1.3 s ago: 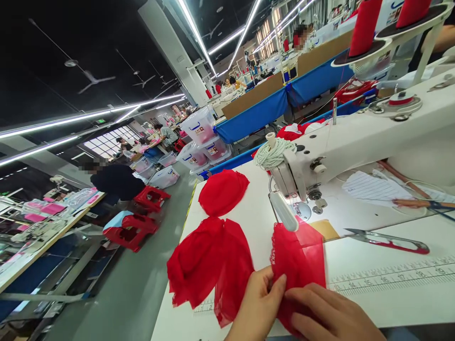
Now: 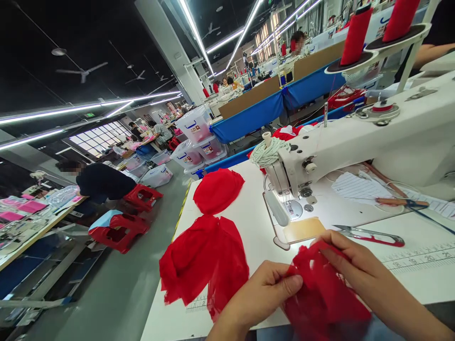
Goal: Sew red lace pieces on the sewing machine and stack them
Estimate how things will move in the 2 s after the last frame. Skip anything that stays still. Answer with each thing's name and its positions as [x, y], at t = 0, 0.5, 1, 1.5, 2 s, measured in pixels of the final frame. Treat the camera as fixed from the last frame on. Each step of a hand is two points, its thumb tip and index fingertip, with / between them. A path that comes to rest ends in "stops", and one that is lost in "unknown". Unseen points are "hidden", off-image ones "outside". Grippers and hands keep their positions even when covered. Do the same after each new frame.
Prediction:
red lace piece: [321, 292] [322, 266] [318, 273] [315, 275] [312, 277]
red-handled thread snips: [370, 236] [370, 236] [370, 236] [343, 247] [309, 241]
left hand: [308, 279]/[317, 297] [303, 247]/[302, 231] [296, 235]/[304, 229] [299, 238]/[307, 234] [299, 239]/[306, 231]
right hand: [317, 244]/[316, 261] [330, 240]/[319, 232] [346, 243]/[342, 241] [338, 247]/[325, 239] [315, 245]/[314, 247]

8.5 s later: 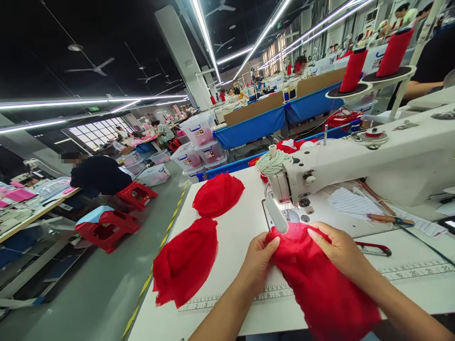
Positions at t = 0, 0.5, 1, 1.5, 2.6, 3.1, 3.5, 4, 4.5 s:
red lace piece: [318, 279] [310, 278] [285, 256] [284, 253] [290, 277] [292, 285] [310, 286] [312, 290] [316, 283]
left hand: [285, 237]/[283, 241] [276, 232]/[281, 238] [252, 229]/[257, 229] [281, 277]/[290, 287] [275, 240]/[277, 239] [298, 249]/[292, 253] [303, 254]/[303, 258] [298, 240]/[299, 252] [293, 237]/[295, 243]
right hand: [308, 229]/[306, 238] [318, 233]/[309, 226] [321, 261]/[307, 250] [323, 298]/[308, 266] [294, 241]/[290, 235] [298, 239]/[295, 248] [305, 234]/[296, 239] [305, 247]/[299, 256] [360, 241]/[361, 244]

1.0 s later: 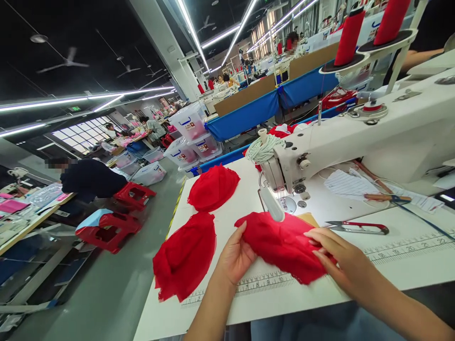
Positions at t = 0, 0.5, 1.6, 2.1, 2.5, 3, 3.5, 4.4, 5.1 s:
red lace piece: [283, 244] [281, 241] [288, 266] [290, 275] [308, 274] [311, 278] [314, 270] [313, 269] [290, 267]
red-handled thread snips: [358, 227] [358, 227] [358, 227] [358, 227] [358, 227] [358, 227] [368, 225] [315, 224] [379, 228]
left hand: [248, 221]/[254, 220] [279, 266]/[289, 275] [271, 231]/[273, 229] [295, 239]/[289, 243] [300, 242]/[300, 246] [294, 228]/[296, 241] [289, 226]/[292, 231] [288, 227]/[288, 237] [284, 262]/[290, 253]
right hand: [318, 246]/[305, 237] [321, 282]/[306, 252] [290, 229]/[287, 224] [295, 228]/[292, 237] [301, 222]/[293, 227] [302, 236]/[296, 244] [357, 224]/[358, 226] [321, 229]/[308, 220] [317, 291]/[298, 275]

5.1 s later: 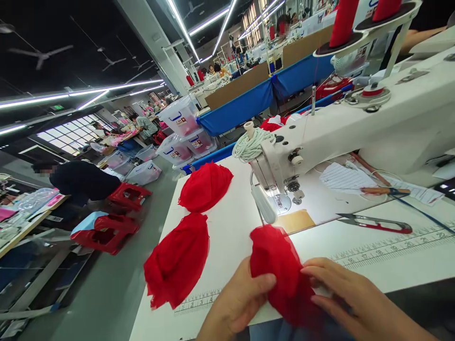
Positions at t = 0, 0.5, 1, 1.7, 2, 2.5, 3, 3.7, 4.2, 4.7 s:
red lace piece: [283, 273] [268, 246] [271, 242] [294, 265] [299, 254] [298, 282] [310, 278] [315, 294] [261, 278] [264, 243]
left hand: [276, 272]/[283, 257] [247, 235]/[256, 225] [250, 233]/[256, 222] [275, 270]/[275, 252] [265, 279]/[260, 267] [294, 271]/[296, 275] [280, 262]/[286, 258] [305, 309]/[289, 272] [245, 292]/[258, 289] [271, 257]/[272, 257]
right hand: [312, 296]/[293, 280] [292, 246]/[279, 244] [292, 235]/[281, 230] [311, 284]/[314, 263] [316, 264]/[300, 259] [317, 253]/[316, 236] [326, 241]/[319, 242] [309, 272]/[300, 274] [284, 263]/[274, 276] [288, 243]/[279, 252]

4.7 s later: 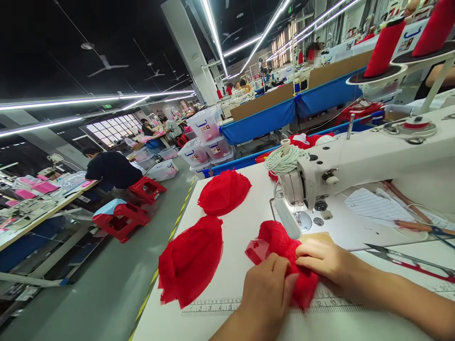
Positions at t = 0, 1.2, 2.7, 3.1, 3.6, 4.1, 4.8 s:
red lace piece: [283, 258] [306, 233] [301, 224] [297, 219] stops
left hand: [292, 274]/[290, 275] [290, 226]/[292, 217] [294, 238]/[304, 230] [309, 248]/[302, 222] [316, 266]/[304, 232] [316, 266]/[303, 228] [316, 265]/[303, 226]
right hand: [310, 263]/[299, 271] [329, 231]/[313, 221] [329, 237]/[307, 234] [322, 228]/[305, 227] [326, 228]/[305, 229] [328, 231]/[307, 229] [329, 231]/[304, 225]

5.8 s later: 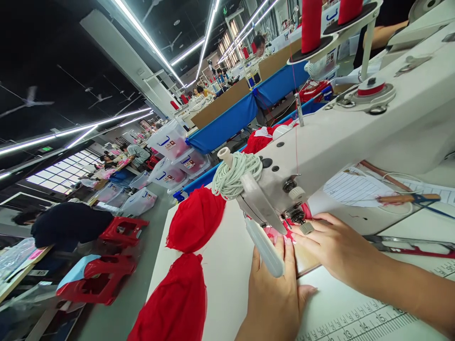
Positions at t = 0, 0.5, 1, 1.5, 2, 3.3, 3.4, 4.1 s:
right hand: [321, 242]/[296, 244] [320, 240]/[299, 246] [322, 242]/[300, 247] [318, 240]/[295, 241] [303, 216]/[306, 229] [309, 230]/[304, 244] [311, 241]/[299, 253] [315, 239]/[297, 244]

